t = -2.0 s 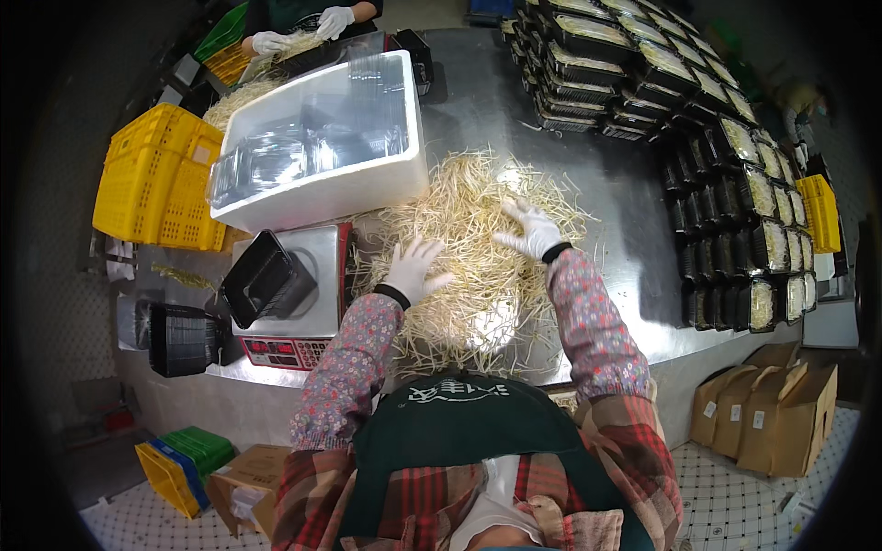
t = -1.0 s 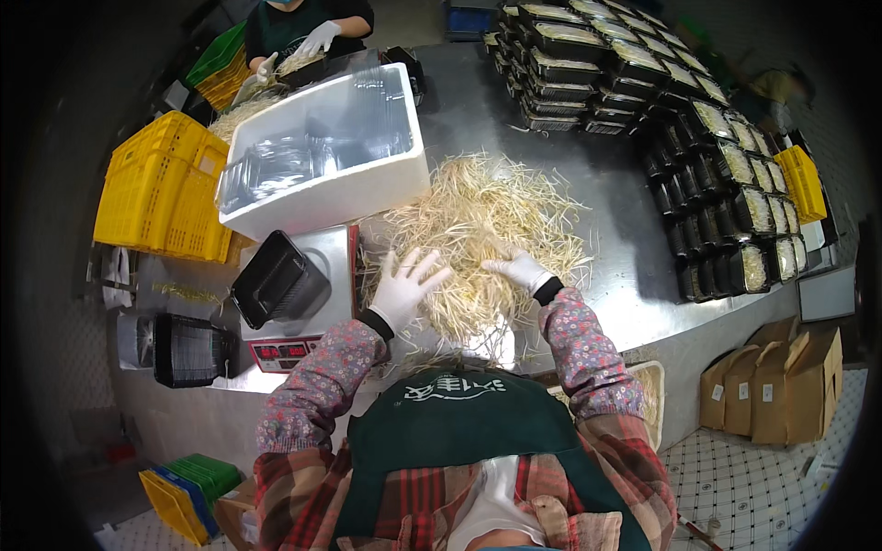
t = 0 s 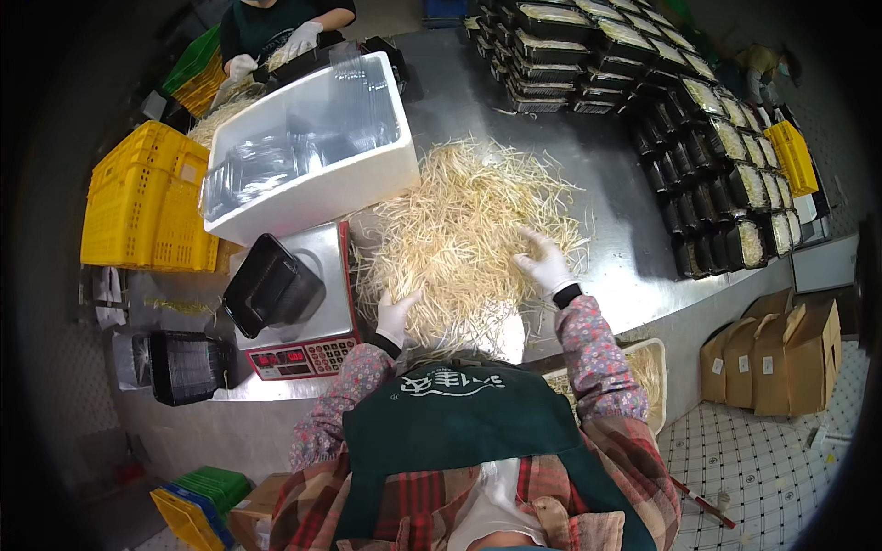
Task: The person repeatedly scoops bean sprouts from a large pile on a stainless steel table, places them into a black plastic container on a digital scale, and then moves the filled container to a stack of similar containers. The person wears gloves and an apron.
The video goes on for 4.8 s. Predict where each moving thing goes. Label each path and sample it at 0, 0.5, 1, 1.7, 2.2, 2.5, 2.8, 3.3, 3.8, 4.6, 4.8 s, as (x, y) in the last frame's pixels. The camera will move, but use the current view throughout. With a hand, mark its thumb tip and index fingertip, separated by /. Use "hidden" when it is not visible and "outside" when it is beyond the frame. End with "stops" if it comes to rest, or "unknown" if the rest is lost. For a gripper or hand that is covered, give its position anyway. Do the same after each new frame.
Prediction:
black plastic tray: (270, 285) (270, 285) (270, 285) (270, 285) (270, 285) (270, 285) (270, 285) (270, 285) (270, 285) (319, 256) (295, 281)
bunch of bean sprouts: hidden hidden (441, 269) (457, 264) (466, 252) (456, 249) (432, 259) (414, 278) (417, 254) (324, 265) (288, 292)
left hand: (417, 292)/(410, 279) (390, 295)/(381, 287) (425, 272)/(439, 262) (440, 292)/(436, 226) (439, 279)/(428, 261) (408, 292)/(422, 272) (422, 312)/(394, 267) (419, 296)/(412, 288) (253, 326)/(230, 330) (332, 263)/(310, 234) (288, 286)/(276, 266)
right hand: (514, 263)/(524, 229) (567, 246)/(570, 242) (459, 263)/(465, 232) (487, 290)/(471, 224) (505, 239)/(498, 218) (490, 222)/(500, 196) (453, 249)/(468, 195) (434, 311)/(424, 248) (442, 270)/(437, 219) (337, 258)/(333, 233) (315, 281)/(291, 260)

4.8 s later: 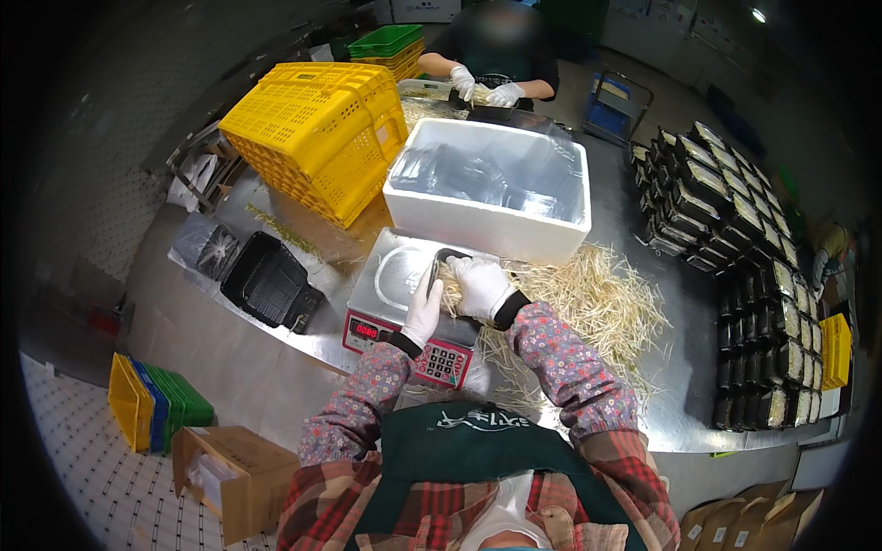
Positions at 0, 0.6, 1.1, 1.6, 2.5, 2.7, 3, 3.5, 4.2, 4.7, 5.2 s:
left hand: (440, 283)/(434, 260) (446, 297)/(452, 269) (443, 292)/(447, 262) (355, 290)/(346, 260) (396, 282)/(382, 248) (442, 295)/(437, 258) (444, 300)/(445, 268) (417, 314)/(398, 257) (452, 309)/(445, 262) (459, 301)/(461, 275) (449, 291)/(450, 260)
right hand: (464, 292)/(455, 264) (494, 310)/(494, 273) (541, 283)/(544, 281) (573, 323)/(577, 320) (468, 288)/(491, 244) (443, 310)/(452, 253) (488, 306)/(498, 300) (560, 322)/(575, 306) (542, 296)/(544, 296) (443, 285)/(465, 269) (499, 185)/(522, 166)

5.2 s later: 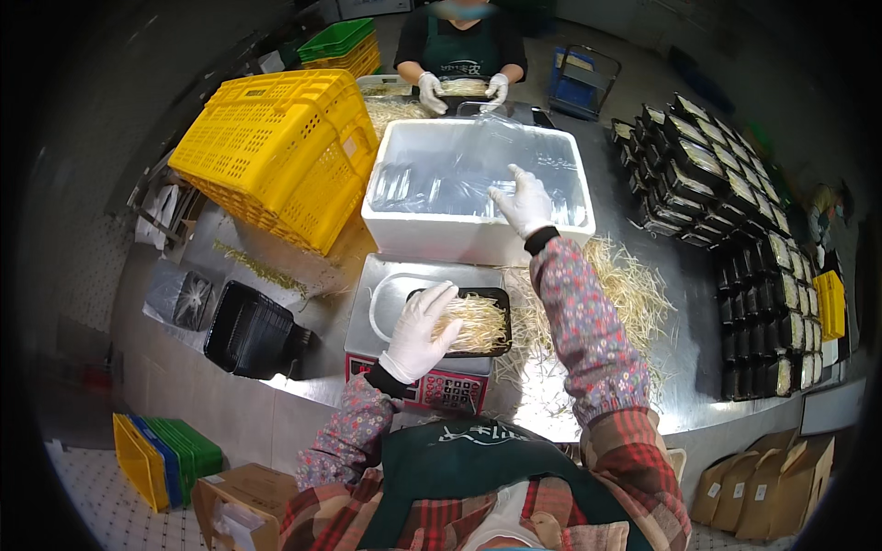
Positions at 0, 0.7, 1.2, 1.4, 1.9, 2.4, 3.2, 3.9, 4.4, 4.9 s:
black plastic tray: (462, 322) (462, 322) (462, 322) (462, 322) (455, 325) (455, 330) (495, 321) (805, 397) (794, 370) (794, 370)
clear plastic lid: hidden (527, 179) (452, 296) (460, 314) (456, 321) (455, 326) (486, 315) (806, 396) (797, 369) (797, 369)
bunch of bean sprouts: (471, 322) (471, 322) (471, 322) (471, 322) (455, 326) (455, 332) (499, 322) (802, 395) (786, 369) hidden
left hand: (457, 325)/(453, 290) (327, 328)/(332, 313) (396, 314)/(385, 280) (416, 316)/(416, 302) (416, 296)/(418, 293) (409, 309)/(411, 304) (489, 332)/(494, 314) (584, 325)/(583, 312) (331, 288)/(293, 282) (226, 343)/(213, 332)
right hand: (491, 192)/(513, 167) (532, 165)/(540, 164) (501, 285)/(500, 238) (505, 302)/(505, 281) (492, 295)/(493, 297) (488, 292)/(491, 296) (522, 370)/(535, 369) (799, 412)/(797, 419) (769, 404)/(765, 403) (717, 384)/(716, 380)

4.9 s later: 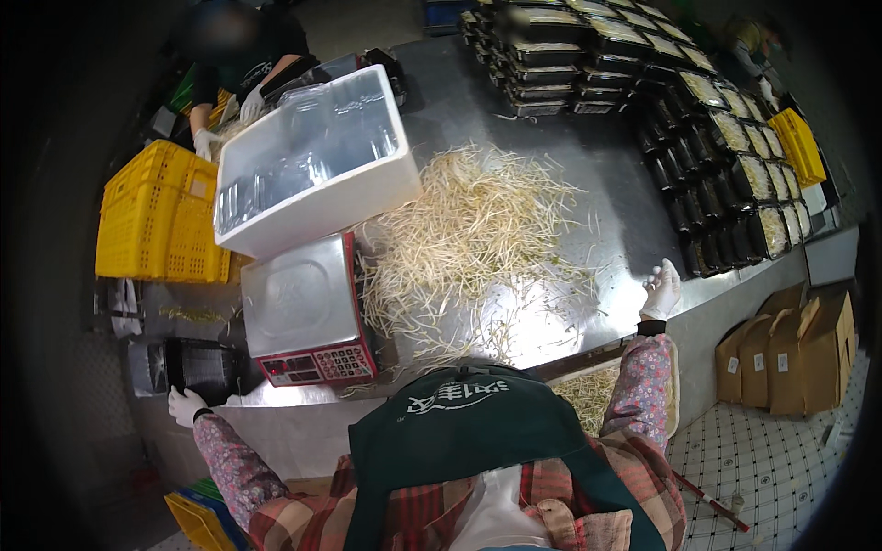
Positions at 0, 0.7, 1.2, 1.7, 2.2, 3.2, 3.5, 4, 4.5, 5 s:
black plastic tray: (200, 369) (278, 306) (277, 298) stops
bunch of bean sprouts: hidden hidden hidden (461, 218) (472, 241) (478, 282) (447, 280) (439, 301) (459, 258) (442, 281)
left hand: (184, 391)/(172, 386) (276, 346)/(270, 335) (426, 315)/(428, 257) (427, 251)/(430, 214) (421, 271)/(433, 251) (460, 305)/(468, 260) (412, 291)/(413, 261) (428, 357)/(418, 302) (427, 306)/(443, 285) (421, 341)/(419, 317)
right hand: (667, 265)/(664, 260) (576, 232)/(575, 228) (491, 252)/(505, 202) (496, 236)/(494, 190) (512, 235)/(514, 204) (496, 296)/(506, 256) (487, 275)/(484, 233) (474, 338)/(457, 291) (494, 247)/(492, 228) (451, 169)/(488, 149)

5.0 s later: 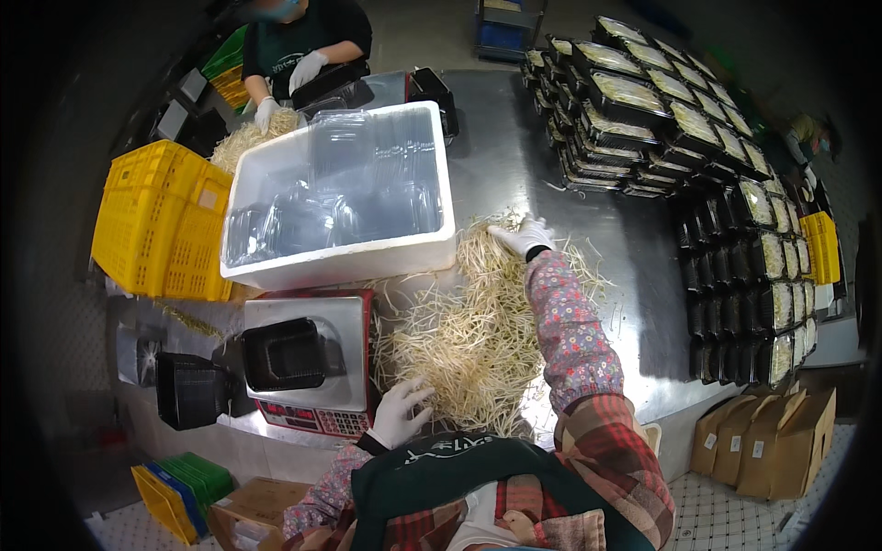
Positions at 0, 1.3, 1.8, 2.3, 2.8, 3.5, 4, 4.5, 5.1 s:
bunch of bean sprouts: (462, 358) (483, 360) (455, 358) (460, 346) (459, 365) (460, 376) (475, 330) (469, 352) (479, 346)
left hand: (429, 413)/(432, 391) (470, 369)/(474, 352) (410, 366)/(410, 357) (452, 347)/(447, 341) (445, 401)/(446, 374) (439, 425)/(447, 376) (450, 351)/(442, 327) (448, 402)/(456, 373) (464, 367)/(463, 321)
right hand: (492, 234)/(534, 215) (506, 362)/(510, 334) (528, 357)/(533, 345) (472, 350)/(482, 328) (476, 359)/(497, 317) (464, 430)/(476, 376) (499, 341)/(498, 308) (492, 363)/(498, 323) (499, 360)/(503, 326)

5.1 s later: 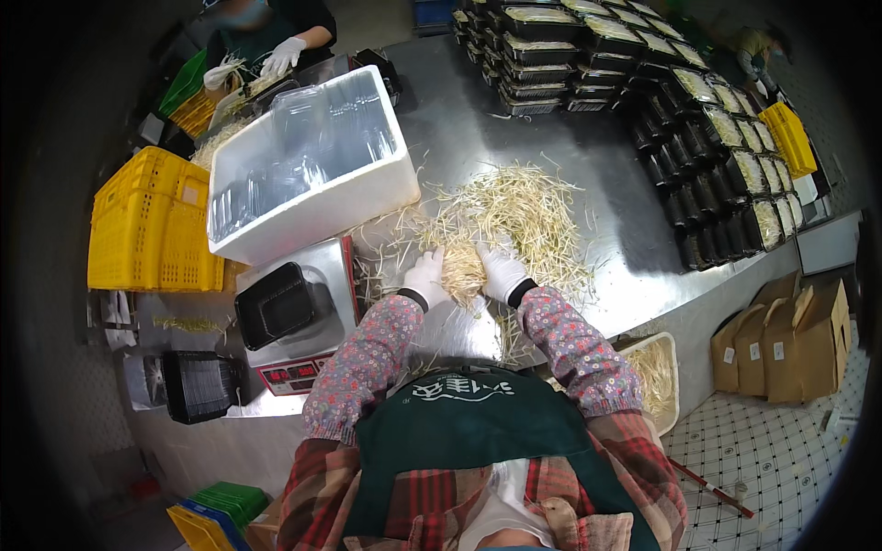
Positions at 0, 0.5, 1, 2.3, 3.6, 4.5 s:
black plastic tray: (280, 304) (280, 304) (280, 304) (359, 246) (303, 288) (299, 296)
bunch of bean sprouts: (462, 270) (475, 273) (445, 296) (387, 252) (328, 277) (307, 291)
left hand: (453, 296)/(442, 252) (430, 316)/(436, 293) (425, 336)/(412, 321) (370, 257)/(347, 226) (324, 292)/(308, 263) (311, 315)/(263, 275)
right hand: (485, 280)/(480, 247) (513, 248)/(517, 232) (459, 282)/(476, 234) (392, 259)/(383, 225) (347, 270)/(351, 263) (322, 262)/(311, 245)

